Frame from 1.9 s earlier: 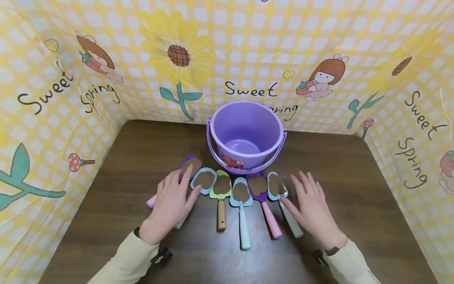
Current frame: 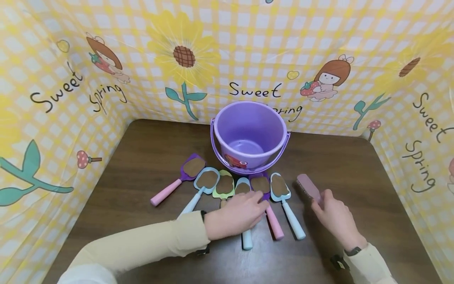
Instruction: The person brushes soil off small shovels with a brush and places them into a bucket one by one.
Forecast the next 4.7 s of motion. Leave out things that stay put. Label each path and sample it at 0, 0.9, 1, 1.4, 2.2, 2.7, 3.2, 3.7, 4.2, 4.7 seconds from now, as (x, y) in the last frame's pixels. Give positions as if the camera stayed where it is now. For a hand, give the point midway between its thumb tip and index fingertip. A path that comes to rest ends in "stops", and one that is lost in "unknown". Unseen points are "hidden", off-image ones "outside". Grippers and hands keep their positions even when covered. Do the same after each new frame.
pink scrub brush: (313, 192) (316, 194) (316, 195) (317, 195) (318, 193) (314, 191) (296, 191) (290, 196) (293, 191) (292, 193)
light blue toy shovel: (285, 204) (283, 197) (283, 197) (284, 197) (282, 192) (273, 192) (266, 189) stops
brown soil clump: (279, 185) (279, 185) (279, 185) (282, 184) (292, 187) (287, 185) (279, 188) stops
left hand: (256, 209) (293, 218) (293, 219) (291, 216) (275, 201) (258, 194) (252, 192) (256, 194) stops
right hand: (309, 200) (312, 202) (313, 203) (313, 202) (315, 202) (310, 199) (292, 199) (284, 204) (287, 201) (287, 202)

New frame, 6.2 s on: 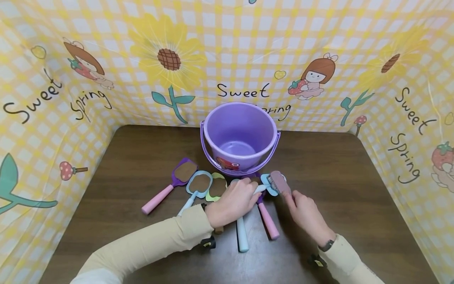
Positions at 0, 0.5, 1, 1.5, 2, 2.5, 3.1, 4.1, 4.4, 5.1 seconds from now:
pink scrub brush: (284, 188) (282, 189) (290, 183) (288, 185) (293, 182) (290, 183) (299, 178) (283, 188) (290, 184) (293, 181)
brown soil clump: hidden hidden (278, 183) (279, 182) (280, 181) hidden hidden (307, 179) stops
right hand: (279, 198) (277, 200) (285, 194) (284, 196) (288, 193) (286, 195) (293, 188) (280, 198) (285, 195) (289, 193)

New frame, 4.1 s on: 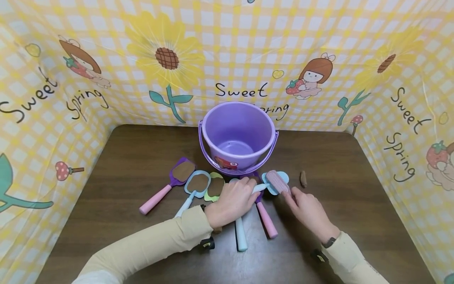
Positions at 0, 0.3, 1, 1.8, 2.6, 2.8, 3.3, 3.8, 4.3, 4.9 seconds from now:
pink scrub brush: (282, 187) (288, 183) (291, 181) (303, 173) (285, 180) (282, 181) (289, 179) (294, 177) (288, 180) (288, 180)
right hand: (278, 197) (284, 194) (287, 192) (298, 186) (281, 194) (278, 194) (284, 193) (290, 190) (285, 194) (285, 195)

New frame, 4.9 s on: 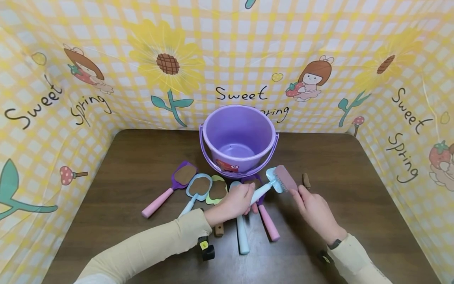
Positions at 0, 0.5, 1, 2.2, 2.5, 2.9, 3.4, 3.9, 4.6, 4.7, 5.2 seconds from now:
pink scrub brush: (289, 181) (294, 179) (301, 181) (296, 190) (294, 191) (292, 191) stops
light blue toy shovel: (264, 189) (266, 190) (270, 194) (228, 138) (228, 144) (227, 140) (220, 141) (217, 144) (229, 145) stops
left hand: (248, 191) (250, 192) (251, 195) (213, 140) (218, 139) (223, 137) (215, 138) (209, 135) (230, 156) (238, 165) (252, 202)
right hand: (286, 197) (290, 191) (294, 192) (292, 199) (290, 200) stops

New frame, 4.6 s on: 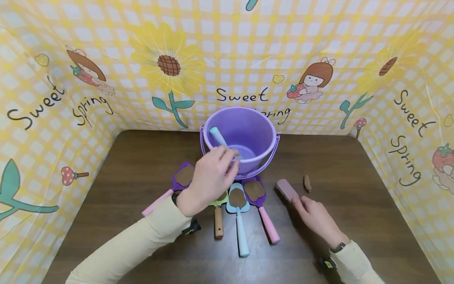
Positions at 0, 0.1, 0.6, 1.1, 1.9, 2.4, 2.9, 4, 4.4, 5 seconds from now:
pink scrub brush: (291, 193) (291, 194) (291, 194) (290, 195) (290, 197) (291, 196) (296, 190) (282, 194) (281, 195) (278, 194)
purple shovel with pink handle: (262, 209) (262, 209) (262, 209) (262, 209) (261, 207) (259, 208) (256, 205) (256, 196) stops
left hand: (231, 158) (238, 167) (252, 204) (257, 219) (261, 224) (255, 219) (249, 209) (246, 199) stops
right hand: (287, 204) (288, 203) (288, 204) (288, 205) (288, 206) (289, 206) (293, 201) (280, 205) stops

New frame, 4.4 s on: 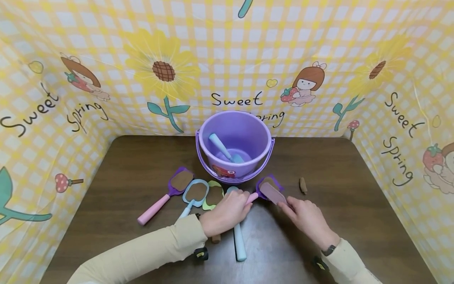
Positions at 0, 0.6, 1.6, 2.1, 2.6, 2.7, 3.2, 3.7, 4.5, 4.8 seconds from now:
pink scrub brush: (277, 197) (274, 196) (275, 194) (280, 190) (280, 192) (280, 191) (279, 191) (276, 191) (278, 192) (282, 186)
right hand: (276, 207) (273, 206) (274, 205) (277, 202) (277, 202) (278, 201) (277, 201) (276, 201) (278, 202) (280, 198)

